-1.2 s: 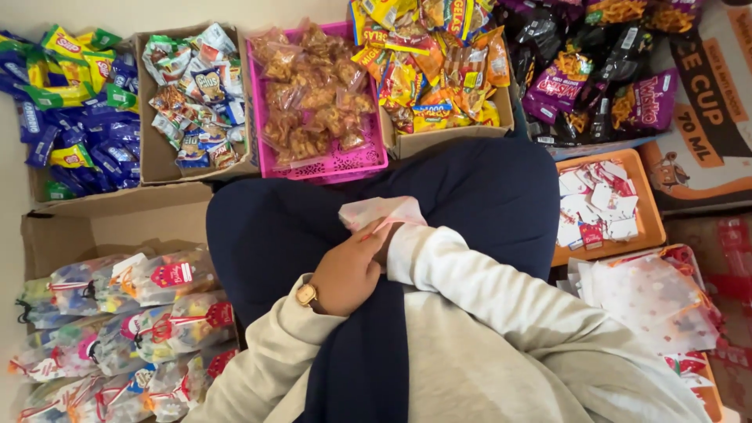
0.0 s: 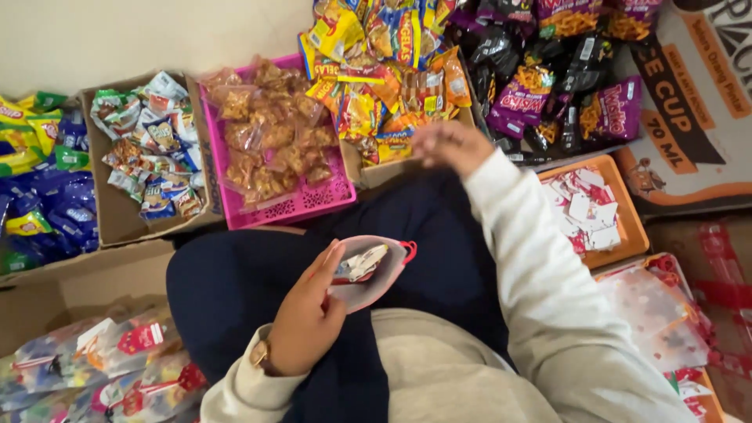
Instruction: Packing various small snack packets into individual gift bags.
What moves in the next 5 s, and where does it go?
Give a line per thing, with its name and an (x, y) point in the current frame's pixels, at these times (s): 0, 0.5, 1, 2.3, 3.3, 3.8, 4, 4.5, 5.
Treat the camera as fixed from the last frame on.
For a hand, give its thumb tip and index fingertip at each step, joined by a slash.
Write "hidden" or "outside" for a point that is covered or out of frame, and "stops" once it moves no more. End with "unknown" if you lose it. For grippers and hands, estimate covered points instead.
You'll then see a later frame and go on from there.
translucent gift bag with red drawstring: (367, 273) (358, 247) (357, 251) (358, 286) (354, 286) (336, 284) (340, 283) (333, 270) (333, 280)
orange snack packet: (431, 93) (423, 95) (410, 120) (375, 274) hidden hidden hidden hidden (342, 292)
left hand: (331, 304)/(342, 248) (330, 280)/(337, 224) (325, 279)/(336, 222) (353, 322)/(327, 237) (318, 297)/(327, 292) (335, 312)/(342, 289) (345, 313)/(353, 283) (341, 305)/(344, 267) (324, 305)/(324, 257)
right hand: (428, 150)/(418, 139) (419, 109)/(438, 83) (430, 133)/(430, 106) (382, 307)/(360, 275) (343, 305)/(344, 290) (354, 317)/(350, 294) (354, 323)/(352, 302) (356, 309)/(355, 283) (358, 284)/(349, 262)

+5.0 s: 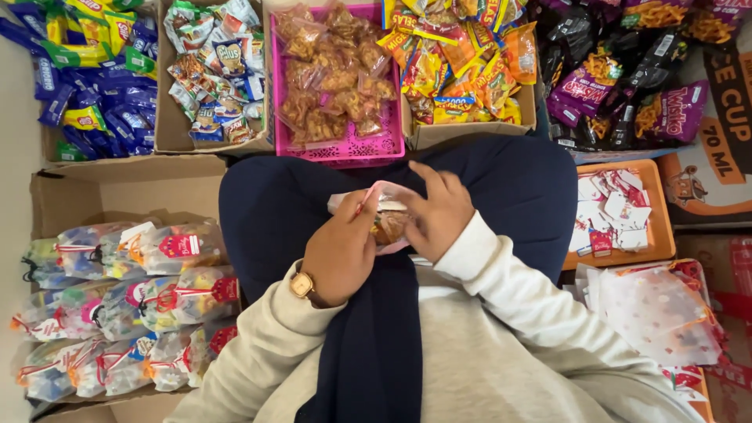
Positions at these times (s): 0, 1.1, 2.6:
translucent gift bag with red drawstring: (382, 214) (386, 176) (360, 184)
orange snack packet: (390, 226) (388, 183) (362, 190)
small blue and white snack packet: (208, 126) (208, 126) (186, 119)
left hand: (369, 236)/(379, 188) (247, 152)/(242, 141) (200, 131)/(184, 118)
right hand: (403, 223)/(398, 200) (416, 197)/(408, 151) (397, 204)/(382, 159)

